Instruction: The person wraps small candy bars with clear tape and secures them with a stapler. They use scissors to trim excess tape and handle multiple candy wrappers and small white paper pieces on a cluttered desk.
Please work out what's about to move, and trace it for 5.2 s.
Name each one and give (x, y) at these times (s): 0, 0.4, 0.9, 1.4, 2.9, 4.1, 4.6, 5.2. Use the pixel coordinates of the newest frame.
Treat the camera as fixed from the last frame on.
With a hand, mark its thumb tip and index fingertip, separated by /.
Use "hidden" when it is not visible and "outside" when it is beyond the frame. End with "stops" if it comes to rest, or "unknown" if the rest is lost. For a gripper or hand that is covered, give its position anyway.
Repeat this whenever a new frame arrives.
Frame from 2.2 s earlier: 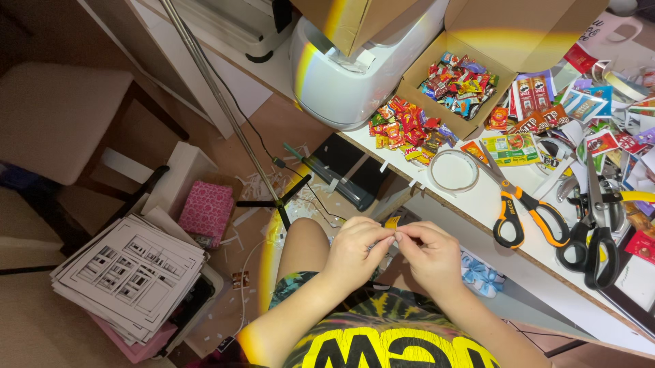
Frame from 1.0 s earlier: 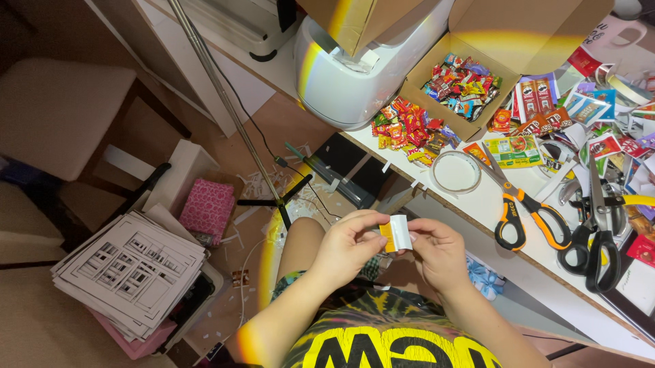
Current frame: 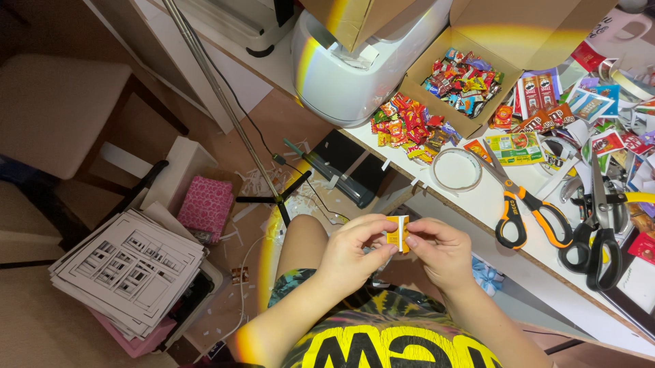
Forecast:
small yellow candy wrapper: (397, 233) (398, 233) (404, 247) (396, 228) (391, 239) (383, 225) (399, 233) (403, 232)
left hand: (394, 247)/(392, 223) (395, 246)/(395, 224) (400, 254)/(404, 230) (392, 243)/(388, 212) (392, 251)/(392, 222) (382, 236)/(387, 221) (390, 241)/(386, 207) (390, 235)/(388, 231)
right hand: (404, 239)/(408, 227) (401, 239)/(408, 227) (404, 234)/(425, 210) (395, 241)/(409, 211) (389, 250)/(395, 233) (385, 247)/(387, 225) (398, 242)/(393, 231) (406, 239)/(401, 248)

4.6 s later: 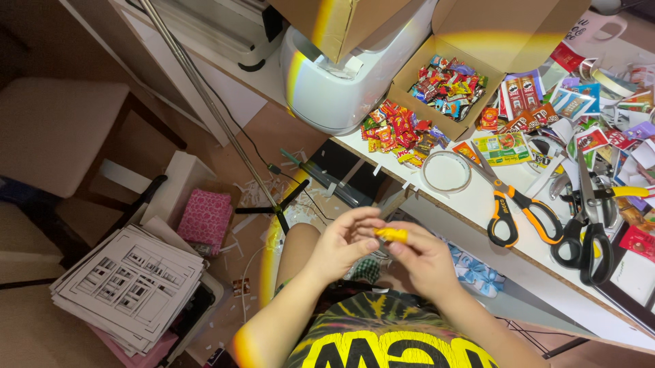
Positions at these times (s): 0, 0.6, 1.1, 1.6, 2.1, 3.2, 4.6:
small yellow candy wrapper: (391, 235) (395, 234) (393, 245) (390, 239) (387, 239) (396, 236) (399, 248)
left hand: (382, 244)/(378, 210) (382, 237)/(380, 234) (380, 248)/(376, 249) (383, 237)/(386, 224) (384, 236)/(385, 223) (394, 230)/(398, 221) (404, 244)/(408, 232)
right hand: (390, 245)/(385, 233) (399, 241)/(395, 250) (393, 249)/(392, 263) (389, 261)/(392, 257) (394, 278)/(393, 245) (578, 227)/(577, 220) (571, 205)/(592, 193)

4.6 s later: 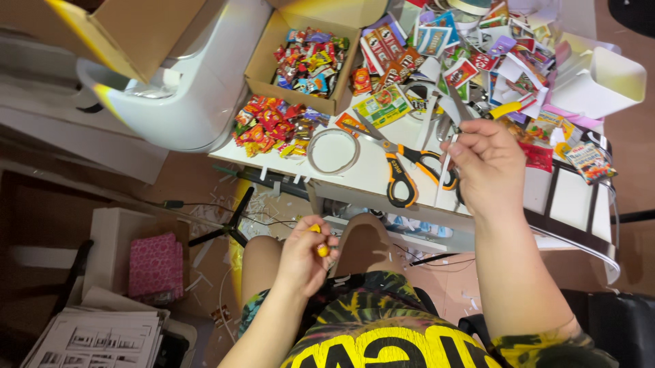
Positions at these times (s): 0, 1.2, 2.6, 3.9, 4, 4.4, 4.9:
small yellow candy wrapper: (319, 240) (295, 249) (300, 222) hidden hidden hidden (295, 164)
orange and black scissors: (402, 157) (402, 157) (394, 148) (356, 217) (356, 217) (357, 218) (354, 211)
narrow black and white strip: (446, 164) (315, 226) (331, 200) (321, 153) (321, 154) (329, 149) (328, 160)
left hand: (323, 235)/(323, 221) (313, 239)/(317, 226) (322, 211)/(322, 208) (309, 169)/(310, 168) (310, 168)/(312, 168) (315, 164)/(318, 163) (313, 155)/(311, 149)
right hand: (452, 145)/(466, 127) (318, 243)/(325, 240) (414, 172)/(413, 154) (364, 244)/(363, 218) (365, 243)/(365, 217) (367, 243)/(364, 217) (360, 232)/(361, 211)

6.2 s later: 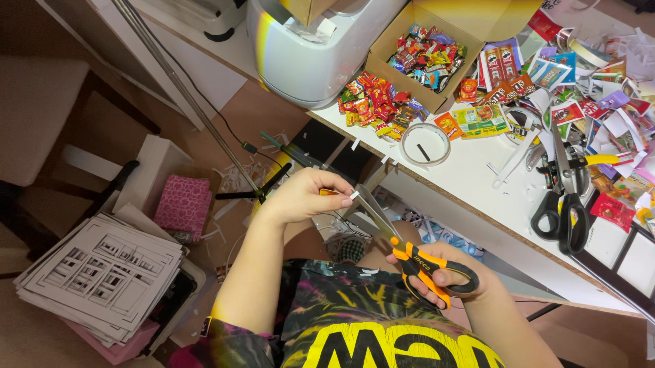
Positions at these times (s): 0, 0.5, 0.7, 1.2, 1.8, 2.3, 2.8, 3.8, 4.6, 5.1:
small yellow candy wrapper: (326, 191) (334, 187) (346, 193) (369, 211) (376, 214) (372, 231) (366, 235) (361, 227) (329, 219) (345, 223)
orange and black scissors: (407, 254) (422, 231) (472, 182) (483, 166) stops
short black strip offcut: (354, 195) (355, 189) (369, 188) hidden hidden (452, 170) stops
left hand: (349, 203)/(352, 200) (355, 195)/(355, 192) (370, 197)/(369, 193) (394, 213)/(389, 207) (400, 211)/(398, 204) (397, 240)/(397, 234) (394, 250)/(392, 239) (391, 236)/(385, 220) (352, 209)/(355, 212) (369, 218)/(366, 219)
right hand: (435, 279)/(389, 264) (417, 263)/(406, 228) (465, 215)/(481, 182) (454, 186)/(457, 172) (454, 180)/(452, 178) (407, 240)/(400, 239) (398, 250)/(394, 251) (395, 233)/(399, 238) (415, 221)/(416, 223) (386, 220)/(382, 215)

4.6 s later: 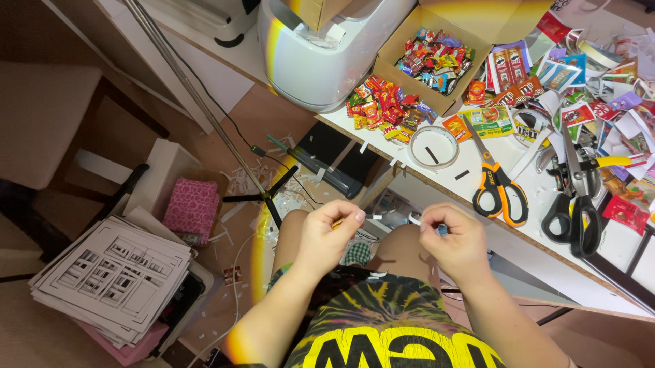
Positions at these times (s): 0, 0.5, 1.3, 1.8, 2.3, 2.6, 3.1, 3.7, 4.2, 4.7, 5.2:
small yellow candy wrapper: (338, 223) (354, 227) (353, 218) (372, 232) (370, 235) (370, 235) (370, 234) (352, 226) (360, 228) (357, 223) (356, 220)
thin white tape roll: (433, 147) (433, 147) (433, 147) (433, 147) (433, 147) (433, 147) (433, 147) (433, 147) (433, 147) (433, 147) (461, 129)
left hand: (361, 213)/(364, 215) (377, 222)/(375, 223) (373, 212)/(371, 207) (395, 227)/(397, 221) (392, 223)/(396, 218) (391, 224)/(396, 220) (392, 228)/(395, 221) (375, 221)/(375, 215) (383, 223)/(382, 218) (377, 220)/(379, 218) (377, 215)/(378, 213)
right hand: (424, 224)/(425, 227) (395, 224)/(391, 219) (453, 189)/(452, 186) (408, 227)/(402, 224) (401, 225)/(399, 220) (397, 226)/(395, 223) (396, 229)/(399, 233) (428, 210)/(428, 213) (397, 220)/(394, 211) (414, 179)/(413, 170) (457, 153)/(457, 149)

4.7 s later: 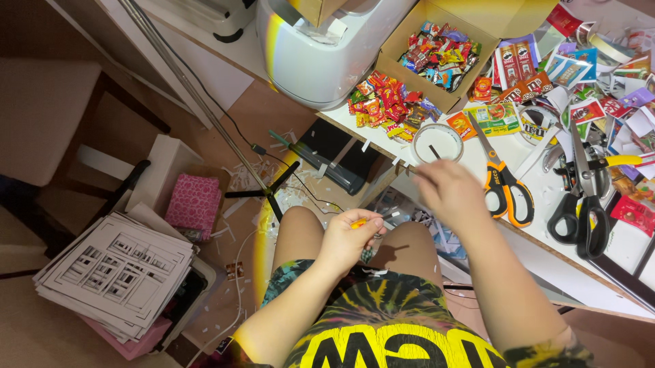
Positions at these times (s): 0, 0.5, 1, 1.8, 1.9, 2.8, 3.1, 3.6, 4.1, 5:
small yellow candy wrapper: (359, 223) (359, 220) (363, 219) (380, 208) (375, 207) (374, 219) (375, 222) (375, 222) (377, 220) (369, 223)
thin white tape roll: (438, 145) (467, 129) (423, 181) (449, 187) (442, 190) (446, 181) (444, 182) (447, 182) (442, 186) (480, 190)
left hand: (380, 221)/(382, 218) (380, 216)/(381, 213) (384, 212)/(386, 210) (401, 200)/(403, 199) (395, 197)/(397, 195) (398, 214)/(398, 209) (398, 216)/(398, 211) (401, 216)/(397, 212) (401, 216)/(401, 211) (373, 193)/(375, 192)
right hand: (418, 179)/(417, 169) (462, 152)/(463, 148) (421, 209)/(421, 204) (425, 212)/(433, 205) (423, 214)/(429, 207) (409, 210)/(421, 199) (411, 212)/(422, 200) (412, 208)/(422, 199) (409, 213)/(417, 204) (456, 201)/(458, 197)

